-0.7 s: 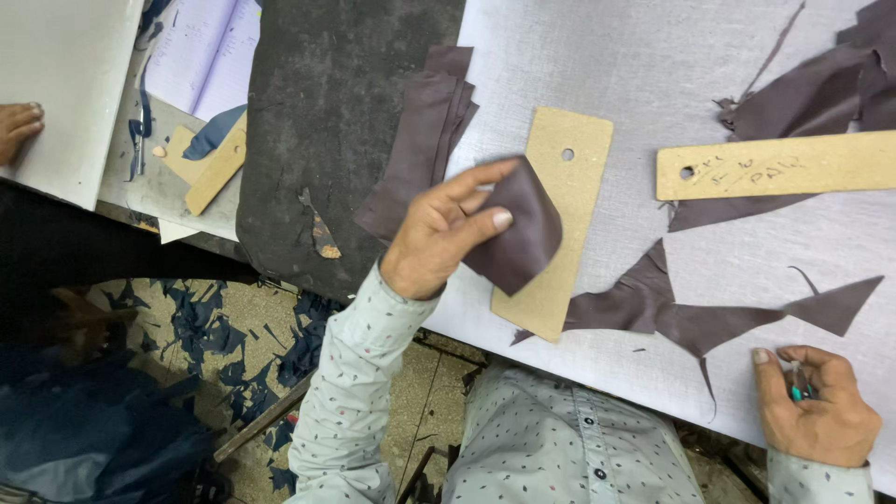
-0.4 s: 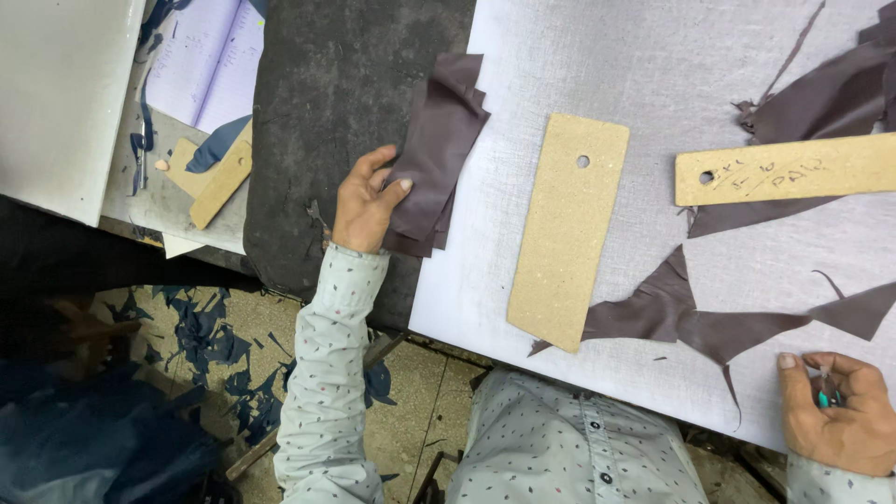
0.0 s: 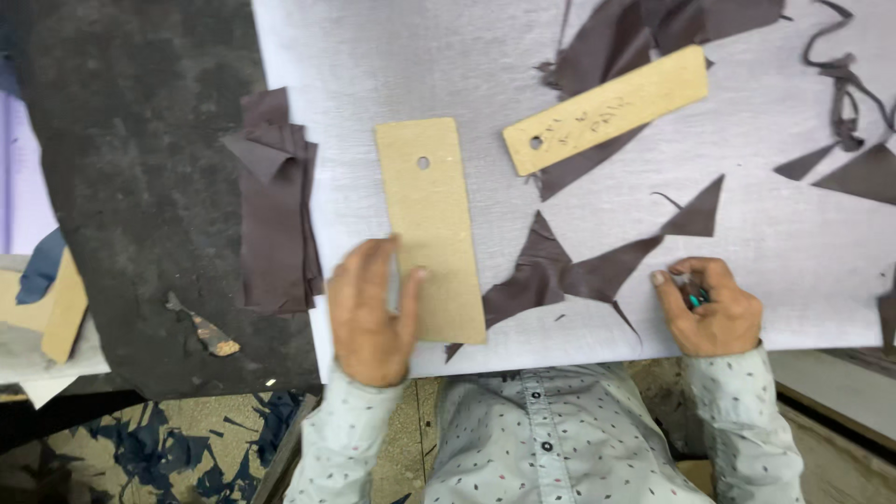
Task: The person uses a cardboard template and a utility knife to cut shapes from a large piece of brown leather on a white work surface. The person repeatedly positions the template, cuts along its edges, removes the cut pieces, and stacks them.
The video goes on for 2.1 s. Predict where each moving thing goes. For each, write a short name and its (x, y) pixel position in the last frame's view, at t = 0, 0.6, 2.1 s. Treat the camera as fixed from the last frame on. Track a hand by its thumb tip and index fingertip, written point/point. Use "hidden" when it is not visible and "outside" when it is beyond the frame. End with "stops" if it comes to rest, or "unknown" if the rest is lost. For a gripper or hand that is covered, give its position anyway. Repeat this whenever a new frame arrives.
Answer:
large irregular brown leather piece: (598, 70) (598, 70) (591, 219)
teal utility knife: (692, 293) (784, 238) (808, 229)
left hand: (425, 271)/(393, 237) (619, 281)/(588, 244) (577, 309)/(539, 289)
right hand: (662, 277)/(684, 273) (739, 226)/(757, 200) (776, 216)/(790, 201)

